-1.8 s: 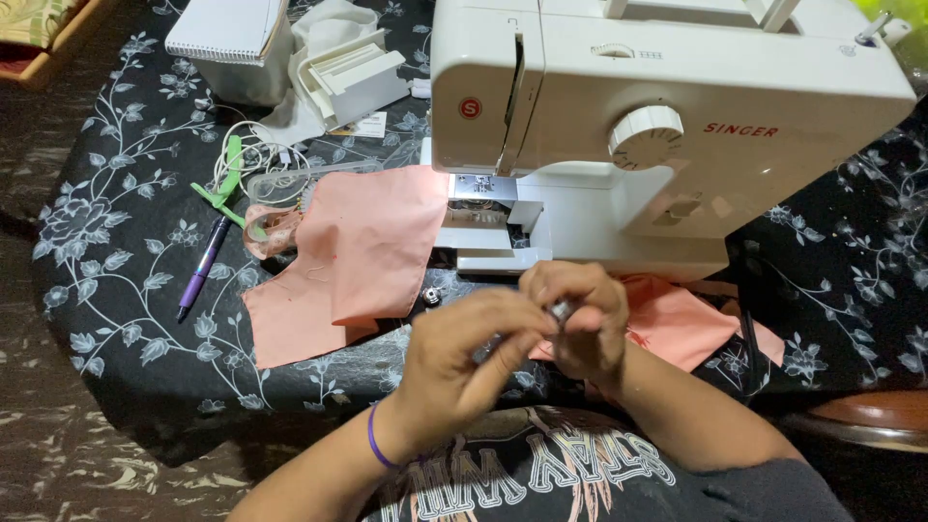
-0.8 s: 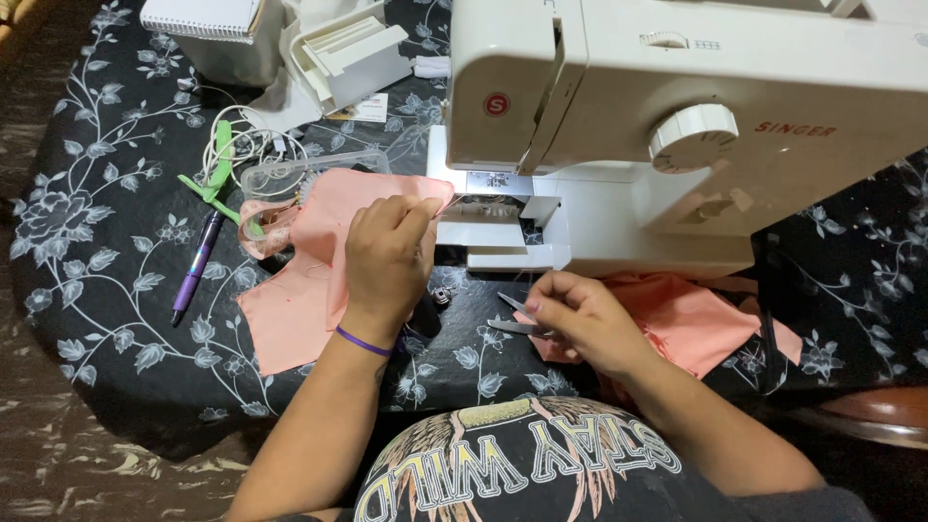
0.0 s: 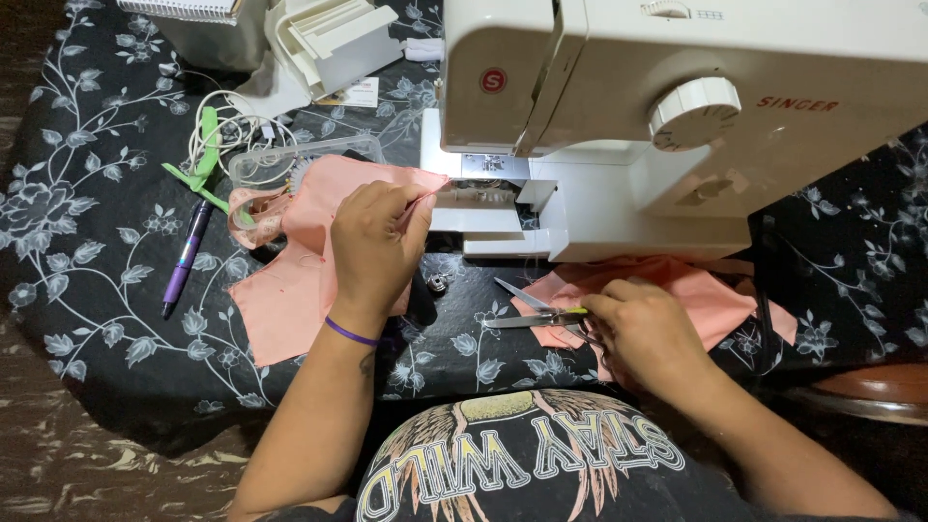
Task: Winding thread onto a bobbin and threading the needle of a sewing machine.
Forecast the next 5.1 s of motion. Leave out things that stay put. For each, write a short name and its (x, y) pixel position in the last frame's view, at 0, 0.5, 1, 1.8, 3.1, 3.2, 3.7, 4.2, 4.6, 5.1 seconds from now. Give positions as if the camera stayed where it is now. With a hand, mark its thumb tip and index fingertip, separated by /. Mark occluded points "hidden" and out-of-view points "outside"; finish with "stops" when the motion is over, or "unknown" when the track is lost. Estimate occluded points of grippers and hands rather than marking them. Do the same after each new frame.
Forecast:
pink fabric piece: (328, 212) (332, 212) (325, 203) (328, 201) (332, 202) (332, 202) (332, 203) (334, 204) (342, 202) (361, 203)
yellow-green thread snips: (563, 313) (536, 279) (481, 236) (457, 233) (456, 234) (456, 234) (457, 234) (459, 233) (468, 238) (480, 258)
thin pink sewing thread: hidden hidden (446, 191) (454, 191) (459, 192) (460, 192) (461, 192) (460, 193) (467, 185) (472, 190)
left hand: (429, 196)/(427, 198) (437, 202)/(431, 201) (419, 208)/(420, 213) (422, 216)/(425, 221) (426, 218)/(430, 223) (427, 217)/(429, 223) (427, 219)/(431, 223) (428, 220)/(431, 226) (447, 219)/(446, 195) (460, 227)/(471, 223)
right hand: (597, 319)/(587, 307) (538, 312)/(535, 277) (489, 236)/(476, 238) (470, 230)/(457, 252) (470, 230)/(461, 256) (471, 228)/(460, 254) (472, 229)/(461, 256) (471, 228)/(462, 260) (480, 229)/(470, 264) (492, 242)/(479, 280)

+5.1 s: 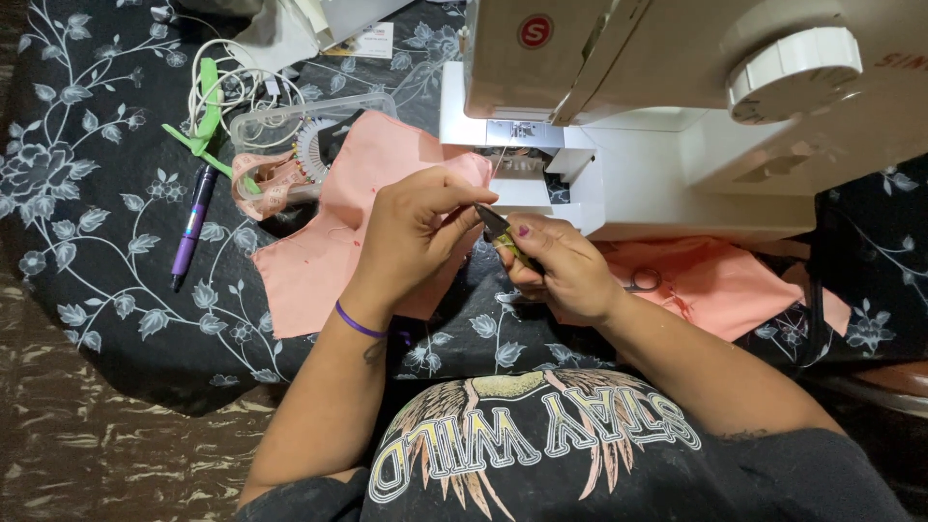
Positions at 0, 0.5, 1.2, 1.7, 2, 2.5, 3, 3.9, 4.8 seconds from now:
pink fabric piece: (371, 181) (369, 177) (326, 183) (343, 231) stops
yellow-green thread snips: (503, 238) (533, 261) (576, 295) stops
thin pink sewing thread: (497, 162) hidden hidden (555, 236) (563, 264) (600, 338) (699, 279) hidden (615, 309)
left hand: (483, 205)/(495, 200) (501, 215)/(467, 161) (406, 203)/(392, 173) (552, 197)/(544, 176) (525, 196)/(597, 118) (564, 262)/(565, 255) (529, 391)/(528, 381) (475, 374)/(483, 363) (548, 361)/(564, 365)
right hand: (517, 222)/(501, 262) (529, 278)/(521, 291) (589, 240)/(654, 190) (556, 301)/(535, 292) (565, 347)/(561, 329) (650, 403)/(621, 380) (759, 464)/(729, 453) (891, 312)/(865, 296) (636, 332)/(637, 373)

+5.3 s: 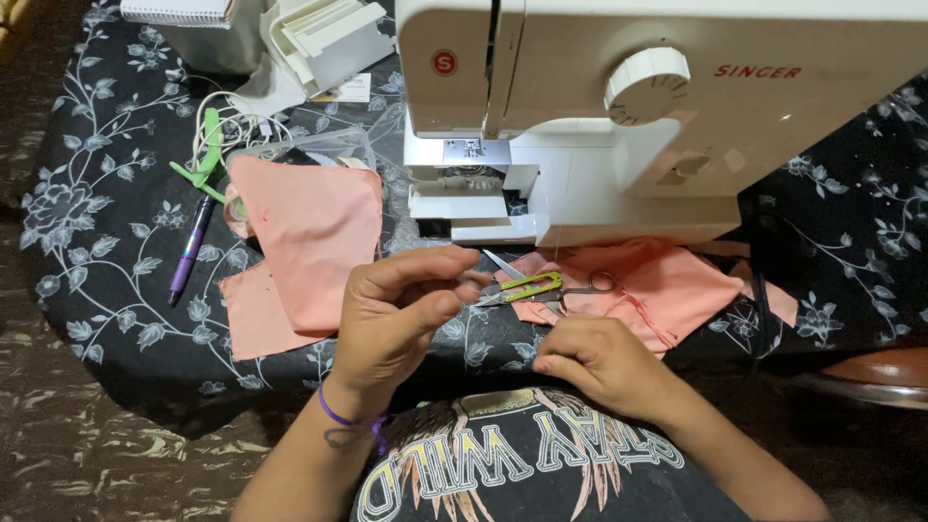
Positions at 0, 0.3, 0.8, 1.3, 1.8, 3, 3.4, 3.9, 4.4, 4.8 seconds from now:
small metal bobbin: hidden hidden hidden (543, 284) (557, 264) (593, 259) (622, 287) (624, 295) (626, 303) (633, 275)
thin pink sewing thread: (569, 294) (575, 290) (586, 281) hidden hidden hidden (614, 266) (619, 273) (623, 280) (634, 285)
left hand: (457, 301)/(459, 265) (507, 325)/(507, 269) (563, 325)/(576, 271) (552, 305)/(568, 259) (561, 292)/(583, 234) (587, 246)/(590, 253) (613, 275)/(613, 275) (603, 250)/(603, 250) (626, 294)/(625, 287) (622, 269)/(619, 265)
right hand: (534, 357)/(535, 362) (639, 269)/(654, 240) (570, 290)/(554, 252) (550, 294)/(546, 245) (568, 268)/(558, 229) (609, 277)/(590, 240) (605, 250)/(597, 264) (613, 237)/(612, 253) (617, 250)/(613, 274) (638, 285)/(636, 294)

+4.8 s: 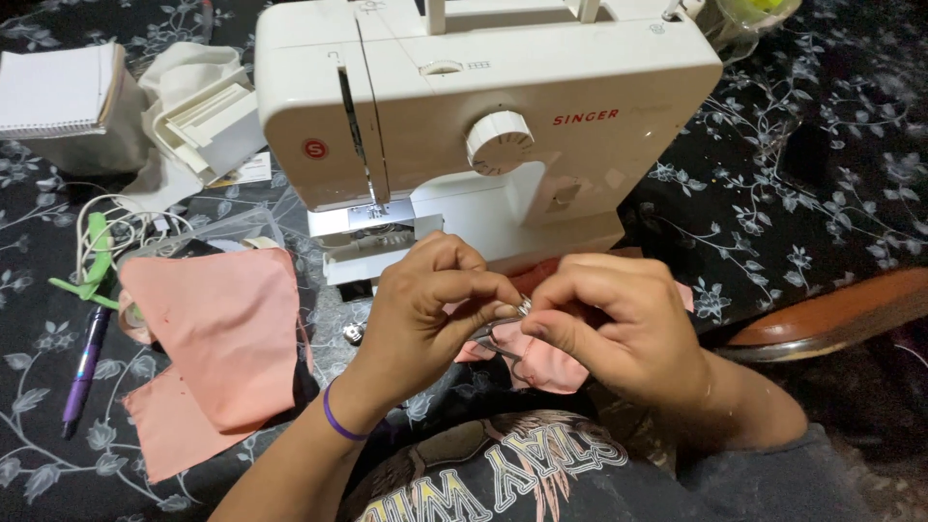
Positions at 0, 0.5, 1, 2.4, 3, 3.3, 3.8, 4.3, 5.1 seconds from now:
small metal bobbin: (525, 306) (549, 341) (541, 331) (566, 336) hidden hidden hidden outside outside
left hand: (516, 301)/(514, 298) (540, 333)/(539, 325) (530, 321)/(537, 316) (557, 326)/(555, 327) (580, 230)/(561, 241) (641, 92)/(610, 132) outside/(646, 5) outside/(625, 23) outside/(630, 14)
right hand: (527, 315)/(531, 323) (531, 287)/(538, 299) (548, 320)/(551, 326) (562, 309)/(572, 318) (636, 261)/(580, 235) (644, 120)/(661, 92) outside outside outside

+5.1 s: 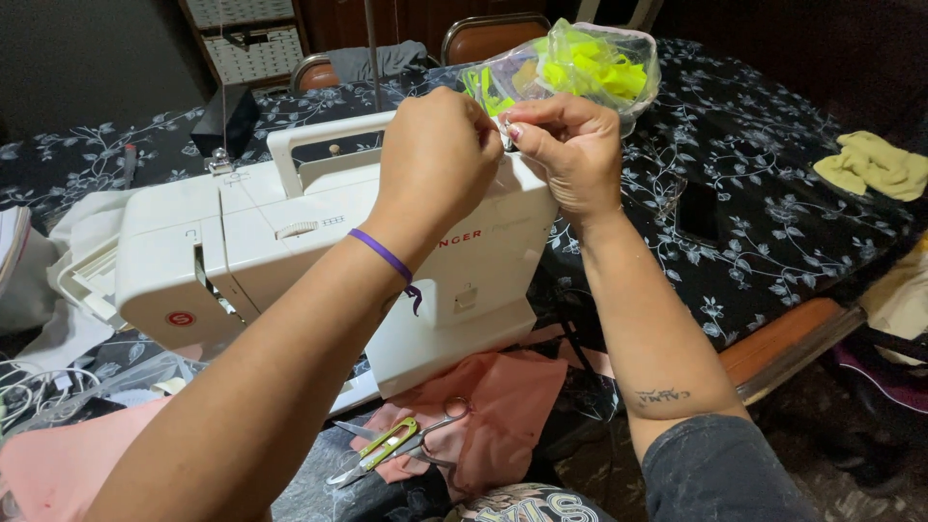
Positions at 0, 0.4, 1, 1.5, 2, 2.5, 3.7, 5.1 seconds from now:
small metal bobbin: (505, 133) (504, 136) hidden hidden hidden (523, 141) stops
thin pink sewing thread: hidden hidden hidden hidden hidden (514, 239) (499, 368) (461, 232)
left hand: (488, 131)/(482, 151) (484, 134)/(477, 158) (488, 147)/(483, 161) (494, 149)/(483, 165) (493, 149)/(484, 169) (506, 302)/(484, 325) (451, 378)/(447, 402) (393, 309)/(410, 304)
right hand: (511, 130)/(514, 115) (506, 134)/(511, 122) (507, 146)/(512, 132) (499, 140)/(499, 127) (502, 134)/(500, 126) (571, 161)/(577, 145) (563, 250)/(532, 234) (557, 148)/(555, 112)

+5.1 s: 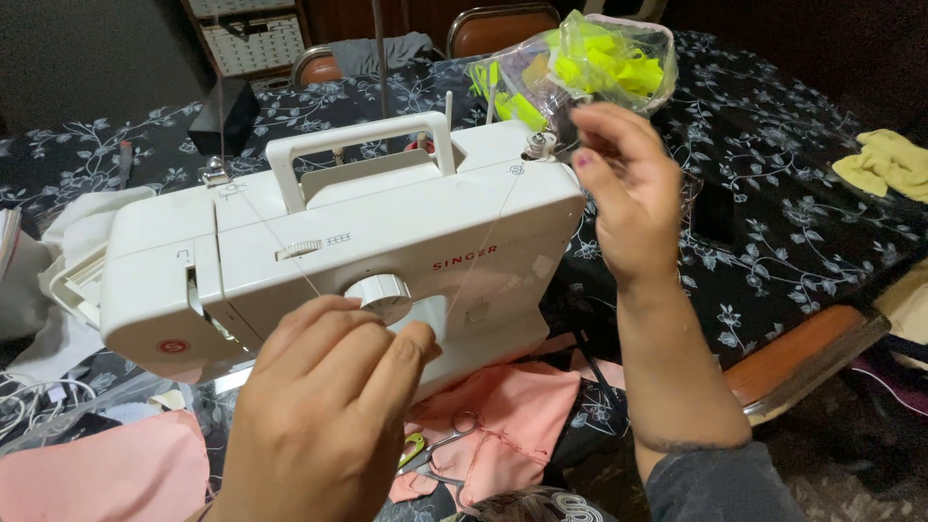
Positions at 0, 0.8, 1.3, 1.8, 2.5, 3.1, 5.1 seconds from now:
small metal bobbin: (539, 146) (525, 149) (541, 120) (596, 14) (531, 17) hidden (506, 170)
thin pink sewing thread: (478, 254) (442, 212) (449, 204) (438, 196) (424, 193) (389, 199) (213, 240)
left hand: (402, 343)/(420, 334) (363, 257)/(366, 267) (356, 249)/(358, 258) (338, 227)/(342, 242) (296, 218)/(316, 237) (209, 211)/(242, 235) unknown
right hand: (579, 153)/(577, 114) (536, 144)/(518, 136) (544, 116)/(526, 110) (613, 2)/(575, 7) (524, 39)/(534, 19) (526, 57)/(521, 53) (534, 174)/(493, 172)

